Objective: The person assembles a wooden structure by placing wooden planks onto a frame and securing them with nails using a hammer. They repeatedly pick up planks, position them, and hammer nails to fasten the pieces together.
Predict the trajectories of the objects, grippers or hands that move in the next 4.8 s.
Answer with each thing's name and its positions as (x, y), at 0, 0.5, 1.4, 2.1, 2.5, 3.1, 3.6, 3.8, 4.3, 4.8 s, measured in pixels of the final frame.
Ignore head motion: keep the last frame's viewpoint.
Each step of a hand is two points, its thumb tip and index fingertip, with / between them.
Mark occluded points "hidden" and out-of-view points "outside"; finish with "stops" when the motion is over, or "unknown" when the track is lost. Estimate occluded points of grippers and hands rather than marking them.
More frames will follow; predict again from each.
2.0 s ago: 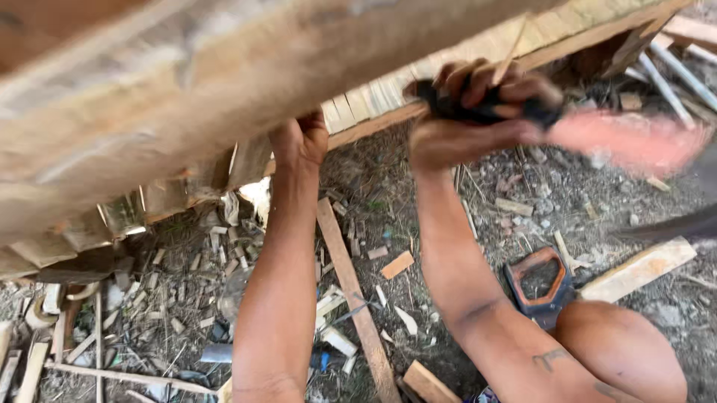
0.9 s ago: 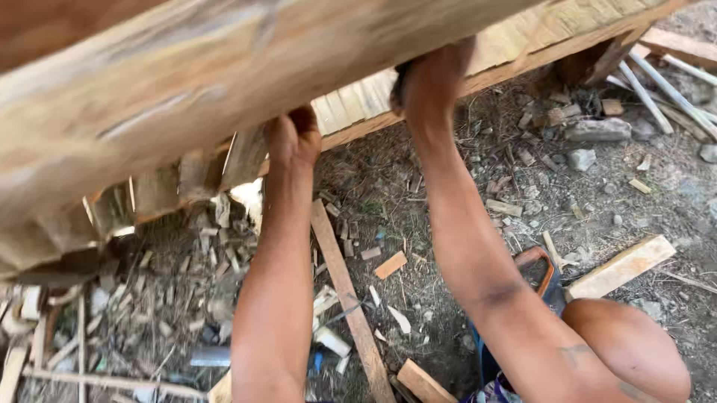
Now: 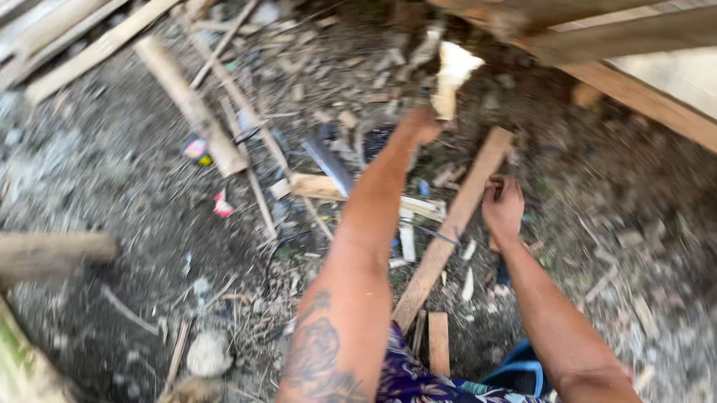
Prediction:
machete with blue handle: (334, 170) (324, 163) hidden hidden (366, 189) stops
bundle of split bamboo slats: hidden hidden (145, 39) (145, 39) (145, 39) (145, 39) (145, 39) (139, 53) (133, 49) (139, 60)
single split bamboo slat: hidden hidden hidden hidden hidden hidden hidden hidden outside (79, 9)
left hand: (445, 127)/(429, 127) (308, 152)/(304, 156) outside outside outside (20, 17)/(34, 4) (22, 28)/(42, 19) (26, 31)/(44, 16) (22, 32)/(32, 15) (27, 35)/(37, 28)
right hand: (486, 188)/(492, 182) (324, 197)/(325, 191) outside outside outside (86, 52)/(105, 65) (98, 54)/(109, 64) (83, 33)/(96, 44) (57, 31)/(85, 49) (61, 49)/(96, 80)

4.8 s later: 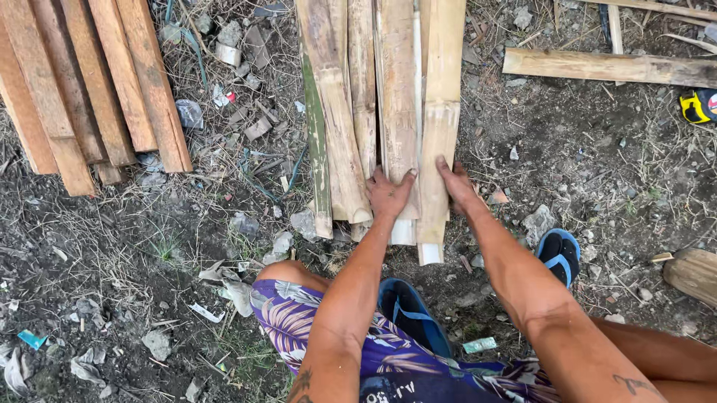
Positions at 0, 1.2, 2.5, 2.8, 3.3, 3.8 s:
bundle of split bamboo slats: (417, 118) outside hidden hidden hidden hidden
left hand: (415, 175)/(376, 167) outside unknown
right hand: (439, 159)/(453, 164) outside unknown

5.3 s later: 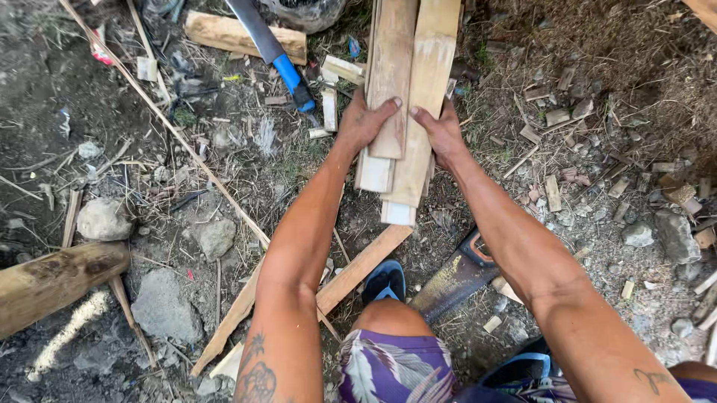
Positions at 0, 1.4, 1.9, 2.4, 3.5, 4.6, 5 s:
hand saw with orange and black handle: (454, 280) (560, 270) (674, 200) outside hidden hidden hidden
machete with blue handle: (267, 45) (267, 45) (267, 45) (267, 45) (267, 45) (260, 20) (440, 75)
bundle of split bamboo slats: (406, 90) (405, 51) stops
single split bamboo slat: (392, 67) (362, 26) stops
left hand: (396, 105)/(367, 87) (628, 123)/(631, 116) outside outside (570, 58)/(566, 59) (312, 61)/(297, 72) (364, 75)/(361, 69)
right hand: (413, 109)/(430, 95) (574, 219)/(572, 221) (705, 250)/(711, 224) outside (577, 69)/(570, 60) (344, 79)/(346, 70) (438, 98)/(442, 107)

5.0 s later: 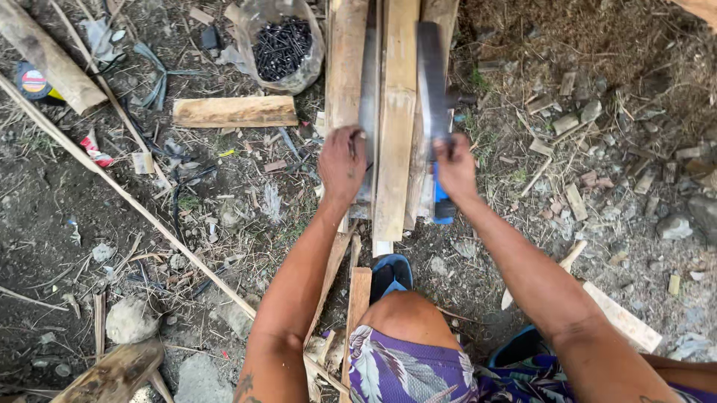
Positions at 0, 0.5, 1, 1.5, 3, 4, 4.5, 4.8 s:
claw hammer with black grip: (444, 136) (444, 136) (443, 132) (500, 167) (510, 170) stops
machete with blue handle: (434, 118) (490, 117) (493, 141) stops
single split bamboo slat: (345, 78) (345, 86) (365, 68) (388, 65) outside hidden hidden hidden
clear plastic tub of nails: (281, 47) (281, 47) (281, 47) (281, 47) (281, 47) (281, 47) (297, 117) (319, 126)
left hand: (359, 140)/(354, 133) (360, 132)/(321, 108) (362, 156)/(327, 122) (350, 189)/(320, 149) outside (355, 36)/(316, 8) (332, 117)/(334, 114) (316, 118)/(317, 103)
right hand: (436, 141)/(442, 146) (464, 157)/(483, 141) (436, 145)/(434, 147) (494, 169)/(505, 167) outside outside unknown

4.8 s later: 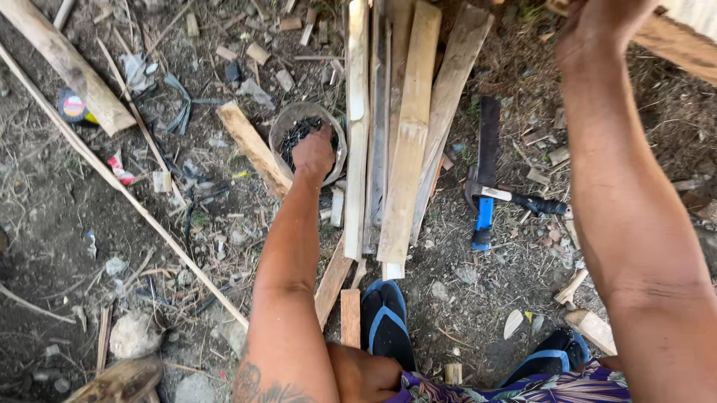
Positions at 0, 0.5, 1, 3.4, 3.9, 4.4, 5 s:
claw hammer with black grip: (506, 198) (506, 198) (506, 198) (529, 90) (559, 42) (495, 120) (522, 161)
left hand: (325, 146)/(326, 133) (306, 130)/(304, 126) (452, 15)/(485, 8) unknown

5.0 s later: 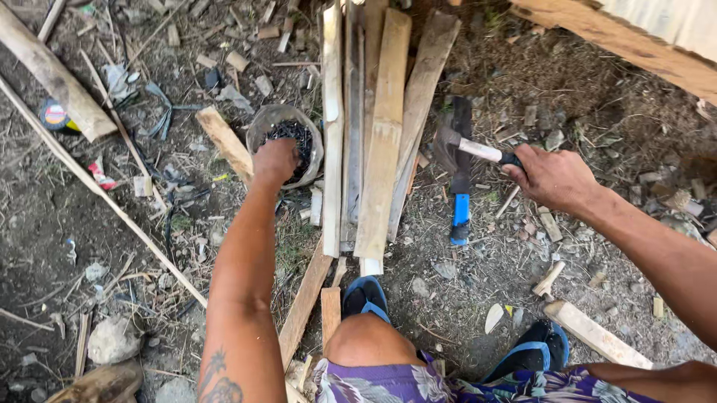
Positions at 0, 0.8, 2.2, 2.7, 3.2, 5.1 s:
claw hammer with black grip: (484, 152) outside outside outside outside outside
left hand: (295, 160)/(294, 153) (637, 8)/outside outside unknown
right hand: (503, 167)/(521, 157) outside outside outside outside outside

